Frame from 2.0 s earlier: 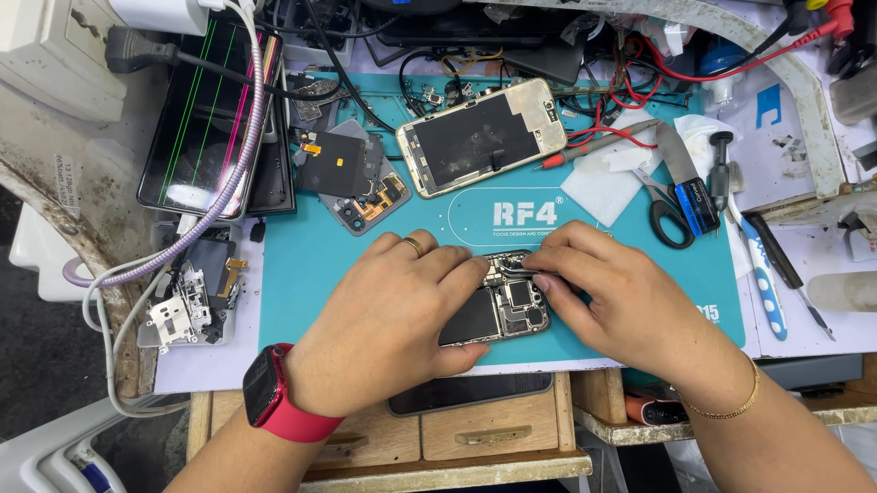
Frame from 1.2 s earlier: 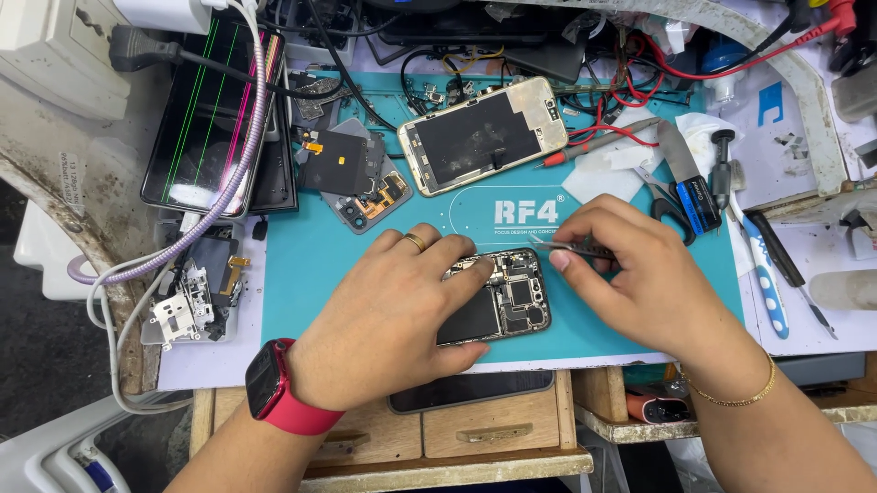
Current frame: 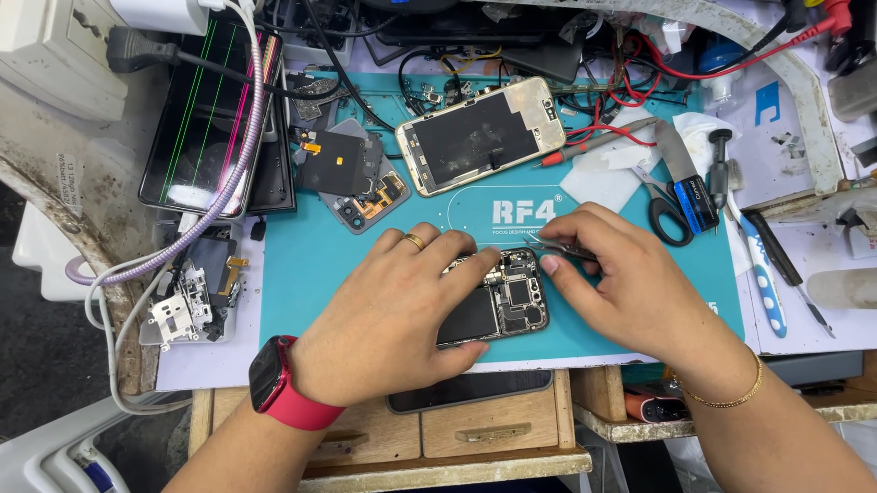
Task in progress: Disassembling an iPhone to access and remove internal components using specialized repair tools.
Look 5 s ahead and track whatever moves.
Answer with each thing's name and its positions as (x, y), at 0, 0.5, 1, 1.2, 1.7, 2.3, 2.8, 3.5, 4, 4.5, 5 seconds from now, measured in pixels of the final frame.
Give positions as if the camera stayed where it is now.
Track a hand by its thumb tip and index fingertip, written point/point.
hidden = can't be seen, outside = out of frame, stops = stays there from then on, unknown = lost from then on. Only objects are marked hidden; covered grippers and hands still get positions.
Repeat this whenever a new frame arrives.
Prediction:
curved metal tweezers: (562, 248) (532, 266) (541, 262) (538, 269) (546, 263) (546, 278) (546, 279) (548, 243) (541, 242) (532, 248) (563, 240)
left hand: (486, 350)/(495, 256) (473, 357)/(484, 251) (472, 353)/(484, 260) (474, 351)/(482, 277) (475, 357)/(485, 253) (477, 355)/(483, 258) (477, 356)/(483, 261) (493, 353)/(505, 260) (494, 355)/(502, 266) stops
right hand: (550, 260)/(546, 243) (535, 272)/(508, 241) (549, 268)/(531, 254) (541, 277)/(533, 263) (542, 268)/(522, 247) (551, 272)/(515, 258) (545, 274)/(513, 257) (562, 239)/(540, 226) (558, 244)/(535, 232) (560, 248)/(532, 241) (560, 247)/(530, 247)

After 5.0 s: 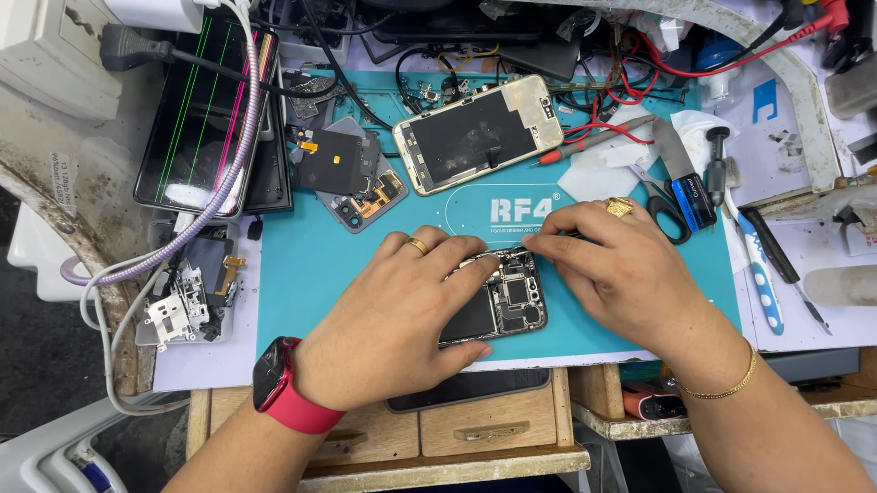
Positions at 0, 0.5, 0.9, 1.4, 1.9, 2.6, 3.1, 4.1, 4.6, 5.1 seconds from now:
curved metal tweezers: (559, 237) (559, 239) (562, 243) (525, 248) (523, 247) (544, 241) (541, 255) (510, 262) (512, 269) (505, 274)
opened iPhone body: (476, 299) (475, 299) (476, 299) (477, 299) (476, 300) (475, 299) (465, 299) (457, 308) stops
left hand: (488, 354)/(495, 264) (489, 355)/(493, 260) (488, 354)/(493, 264) (489, 354)/(494, 264) (488, 355)/(494, 254) (486, 356)/(500, 254) (441, 364)/(441, 244) (406, 289)/(436, 250) (449, 287)/(438, 265) (427, 270)/(436, 262)
right hand: (556, 243)/(527, 244) (552, 249)/(527, 243) (552, 251)/(527, 245) (556, 250)/(526, 240) (557, 251)/(528, 240) (554, 247)/(541, 231) (547, 260)/(536, 243) (540, 261)/(513, 251) (530, 265)/(516, 251) (527, 268)/(510, 256)

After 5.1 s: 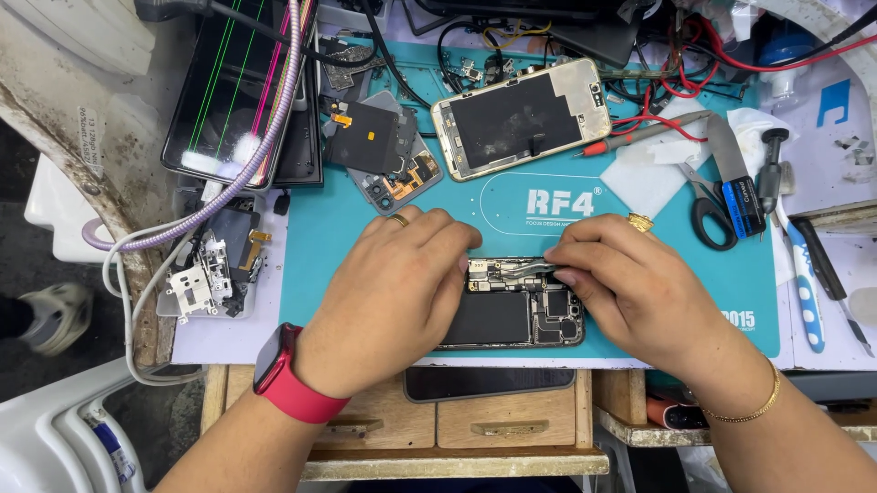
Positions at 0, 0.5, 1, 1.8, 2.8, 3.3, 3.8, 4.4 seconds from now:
curved metal tweezers: (543, 271) (540, 272) (539, 275) (565, 294) (552, 313) (553, 311) (574, 272) (549, 280)
left hand: (462, 262)/(471, 254) (472, 265)/(472, 252) (472, 266)/(472, 253) (534, 321)/(528, 301) (517, 321)/(524, 325) (509, 322)/(513, 328) (408, 222)/(431, 241) (362, 211)/(341, 162)
right hand: (566, 267)/(549, 253) (559, 274)/(546, 258) (556, 276)/(546, 260) (574, 308)/(570, 286) (566, 322)/(569, 298) (567, 317)/(570, 298) (583, 284)/(589, 263) (561, 287)/(558, 273)

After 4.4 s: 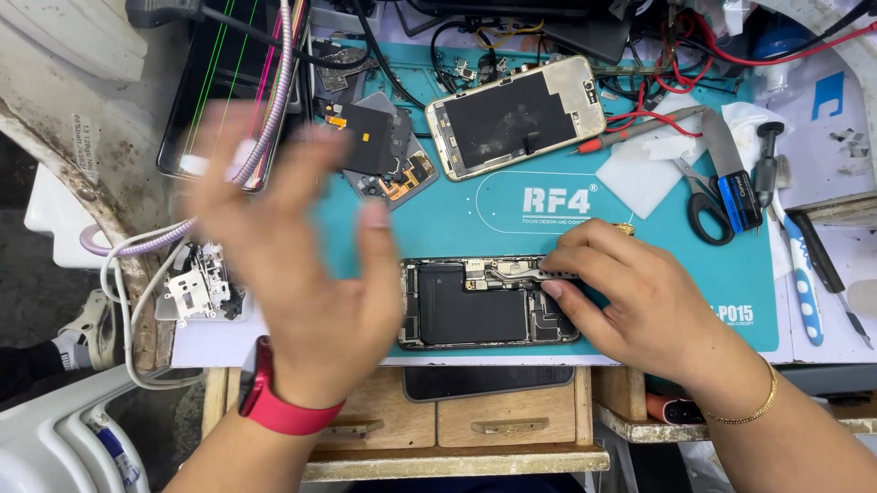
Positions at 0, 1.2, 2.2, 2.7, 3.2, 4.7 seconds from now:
curved metal tweezers: (540, 275) (541, 277) (534, 276) (552, 260) (607, 215) (607, 217)
left hand: (347, 209)/(325, 161) (460, 268)/(485, 254) (465, 265)/(484, 255) (473, 286)/(505, 246) (467, 280)/(495, 240) (497, 367)/(515, 255)
right hand: (551, 282)/(548, 268) (550, 282)/(542, 264) (555, 280)/(547, 268) (569, 266)/(556, 251) (607, 222)/(600, 209) (575, 266)/(550, 252)

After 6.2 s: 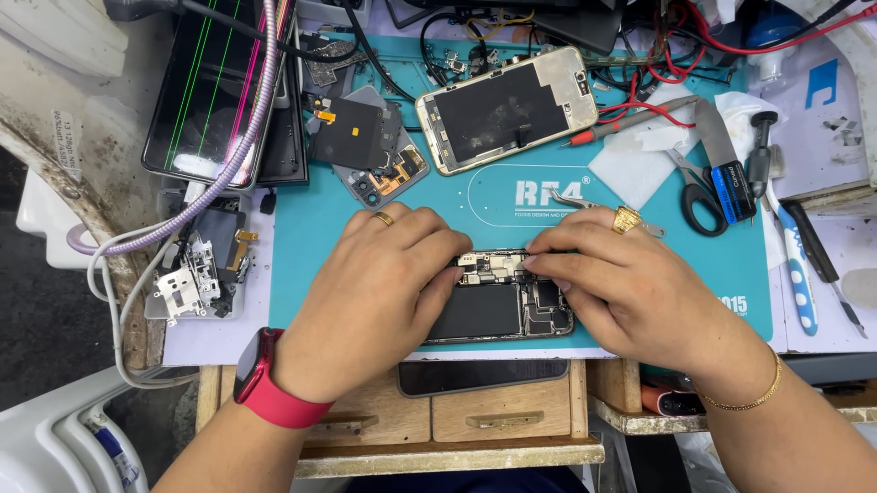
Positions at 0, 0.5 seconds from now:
left hand: (457, 268)/(465, 256) (429, 277)/(483, 247)

